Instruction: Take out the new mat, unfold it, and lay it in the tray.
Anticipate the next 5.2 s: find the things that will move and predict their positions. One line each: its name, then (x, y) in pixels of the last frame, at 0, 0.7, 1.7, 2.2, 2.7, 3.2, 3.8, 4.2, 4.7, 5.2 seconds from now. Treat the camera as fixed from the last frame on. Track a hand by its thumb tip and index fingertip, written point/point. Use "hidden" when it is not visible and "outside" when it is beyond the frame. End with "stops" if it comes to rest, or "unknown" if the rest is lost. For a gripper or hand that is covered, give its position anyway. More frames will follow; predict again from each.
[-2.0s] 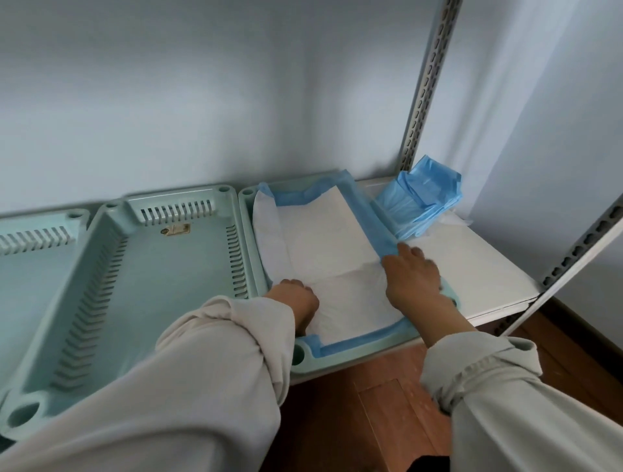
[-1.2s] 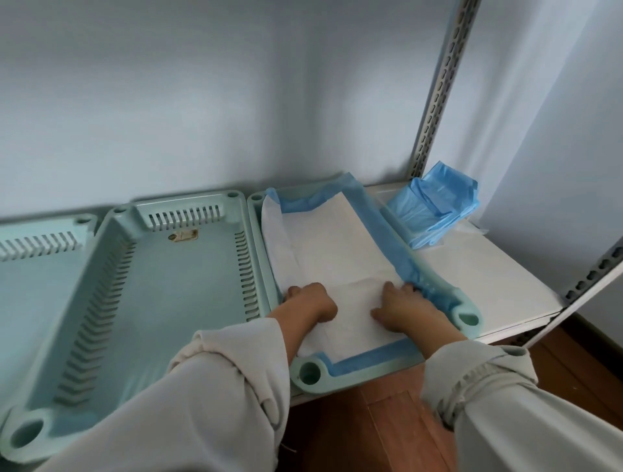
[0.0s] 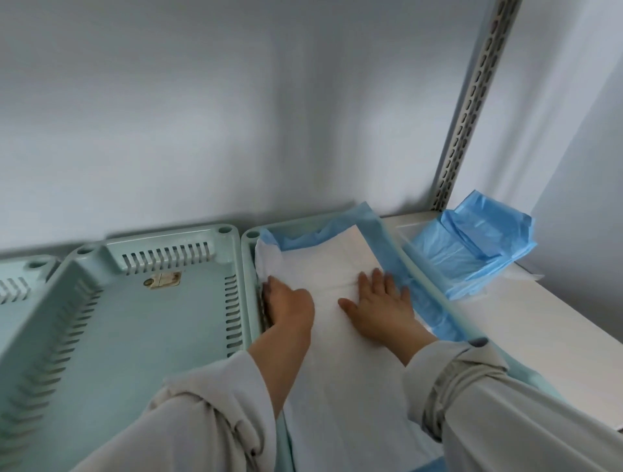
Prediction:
white pad with blue border: (343, 326) (336, 325) (337, 327) (341, 340) (349, 337) (351, 339) (352, 336) (368, 340) stops
white pad with blue border: (467, 248) (467, 248) (467, 248) (467, 248) (467, 248) (467, 248) (467, 248) (467, 248) (467, 248) (452, 247)
left hand: (295, 294)/(281, 276) (292, 276)/(281, 264) (328, 293)/(293, 254) (355, 350)/(319, 288) (366, 450)/(351, 334) (331, 438)/(329, 375) (326, 447)/(342, 362) (361, 412)/(335, 349) (398, 316)/(395, 278) (390, 338)/(388, 289)
right hand: (344, 297)/(362, 270) (340, 273)/(357, 252) (339, 262)/(348, 240) (350, 304)/(359, 277) (362, 378)/(383, 321) outside/(399, 358) outside/(400, 354) (412, 408)/(409, 345) (415, 267)/(411, 254) (461, 237)/(470, 228)

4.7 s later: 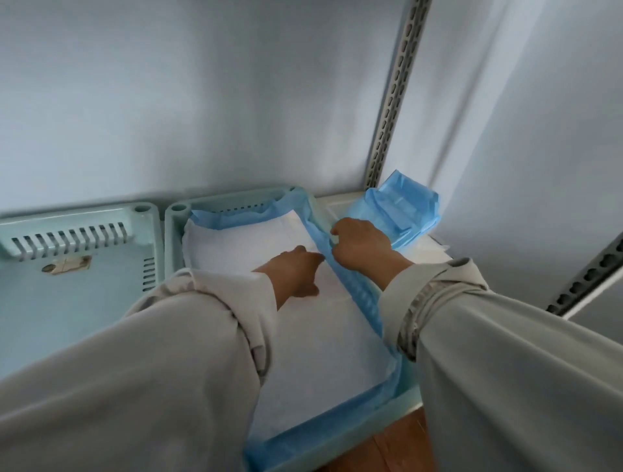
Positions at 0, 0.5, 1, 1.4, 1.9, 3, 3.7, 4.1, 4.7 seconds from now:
white pad with blue border: (391, 214) (373, 222) (355, 226) (357, 197) (242, 171) outside (3, 331) outside outside
left hand: (322, 288)/(322, 253) (316, 308)/(318, 264) (316, 307)/(319, 261) (318, 296)/(310, 266) (247, 251)/(240, 208) (17, 316)/(77, 292) outside/(42, 303) (17, 391)/(48, 287) (3, 375)/(32, 337)
right hand: (337, 241)/(336, 229) (380, 213)/(389, 205) (362, 234)/(364, 229) (379, 208)/(368, 189) (264, 182)/(260, 168) (68, 305)/(74, 289) (51, 306)/(40, 311) (45, 355)/(42, 288) (86, 348)/(74, 272)

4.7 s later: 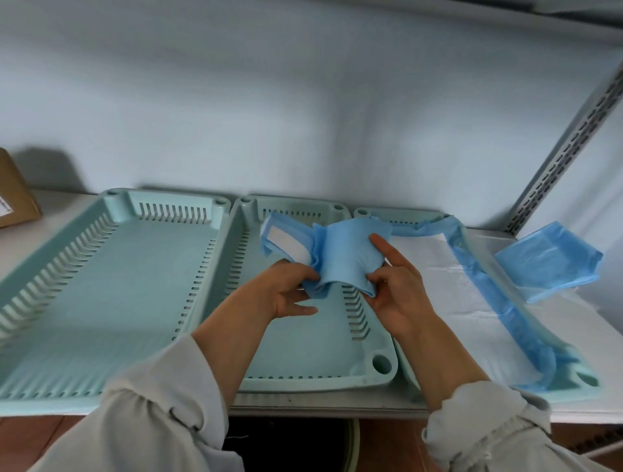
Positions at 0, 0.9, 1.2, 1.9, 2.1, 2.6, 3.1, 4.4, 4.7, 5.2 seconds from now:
white pad with blue border: (329, 251) (324, 248) (325, 263) (324, 246) (330, 258) (331, 287) (328, 289) (365, 294) (361, 297) (359, 293)
left hand: (318, 283)/(315, 269) (324, 247)/(337, 248) (325, 276)/(332, 251) (309, 243)/(310, 231) (314, 248)/(319, 237) (302, 247)/(304, 234) (306, 247)/(309, 234) (309, 277)/(302, 264) (334, 287)/(310, 281) (345, 304)/(331, 308)
right hand: (366, 282)/(365, 239) (330, 267)/(316, 270) (352, 265)/(338, 267) (349, 263)/(356, 253) (370, 249)/(404, 207) (374, 269)/(359, 256) (321, 288)/(331, 257) (410, 308)/(443, 287) (340, 316)/(353, 286) (353, 304)/(352, 301)

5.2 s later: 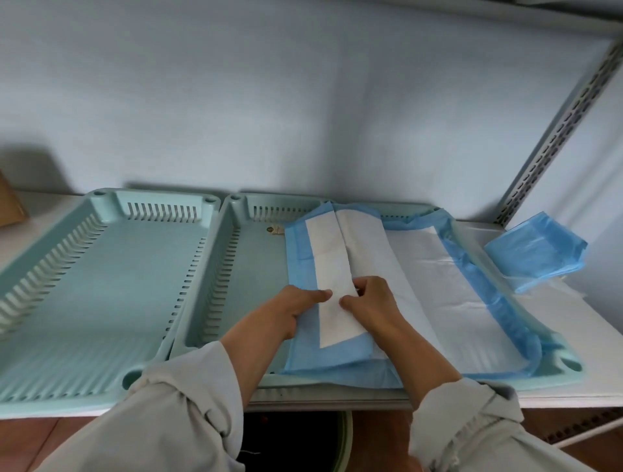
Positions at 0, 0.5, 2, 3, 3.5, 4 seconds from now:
white pad with blue border: (349, 287) (338, 282) (279, 288) (273, 282) (286, 288) (320, 286)
left hand: (335, 299)/(322, 302) (277, 257)/(297, 219) (386, 321)/(378, 293) (360, 282)/(364, 290) (376, 281)/(366, 258) (374, 338)/(348, 327)
right hand: (342, 298)/(341, 295) (294, 287)/(299, 270) (409, 332)/(423, 340) (362, 284)/(356, 282) (445, 276)/(438, 253) (458, 315)/(444, 293)

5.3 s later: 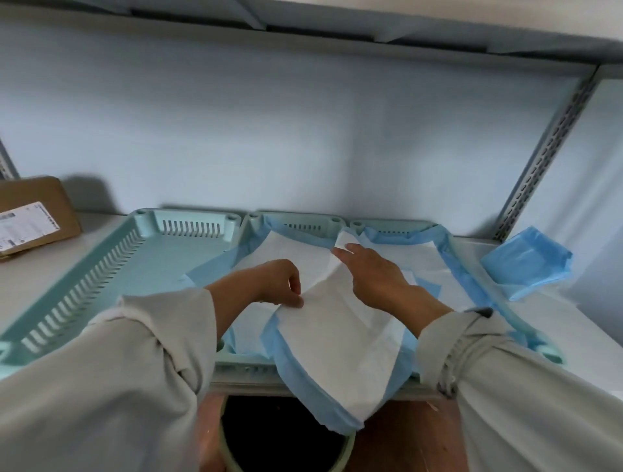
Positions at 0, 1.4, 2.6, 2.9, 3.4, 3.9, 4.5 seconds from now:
white pad with blue border: (321, 307) (329, 240) (312, 282) (351, 244) (358, 241) (337, 282) (327, 316)
left hand: (302, 301)/(296, 297) (288, 155)/(286, 156) (280, 243)/(283, 225) (317, 207)/(313, 208) (302, 254)/(290, 240) (310, 311)/(306, 291) (314, 298)/(322, 282)
right hand: (357, 274)/(331, 244) (391, 188)/(391, 187) (381, 267)/(392, 268) (429, 184)/(429, 185) (337, 287)/(331, 275) (342, 320)/(356, 298) (379, 307)/(400, 307)

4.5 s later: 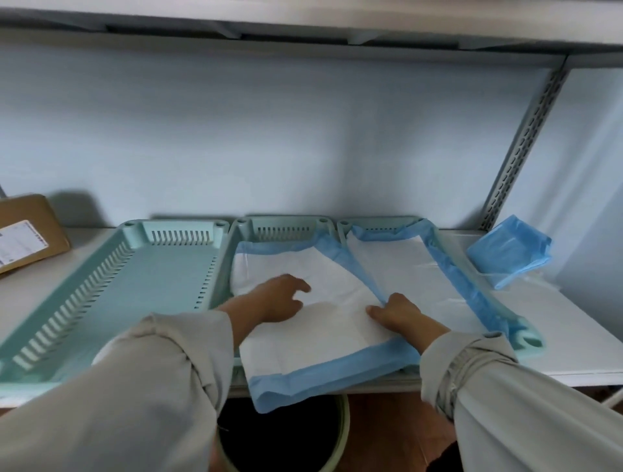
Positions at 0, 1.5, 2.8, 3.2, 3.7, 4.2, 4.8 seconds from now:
white pad with blue border: (316, 316) (315, 304) (338, 303) (334, 297) (330, 299) (328, 316) (306, 317)
left hand: (301, 299)/(309, 283) (360, 286)/(361, 301) (327, 336)/(302, 333) (276, 335)/(270, 319) (275, 314)/(278, 296) (273, 302)/(272, 287) (263, 289)/(261, 272)
right hand: (366, 304)/(388, 303) (379, 297)/(381, 314) (399, 301)/(394, 274) (280, 393)/(291, 342) (293, 355)/(273, 327) (285, 277)/(279, 272) (289, 281)/(290, 263)

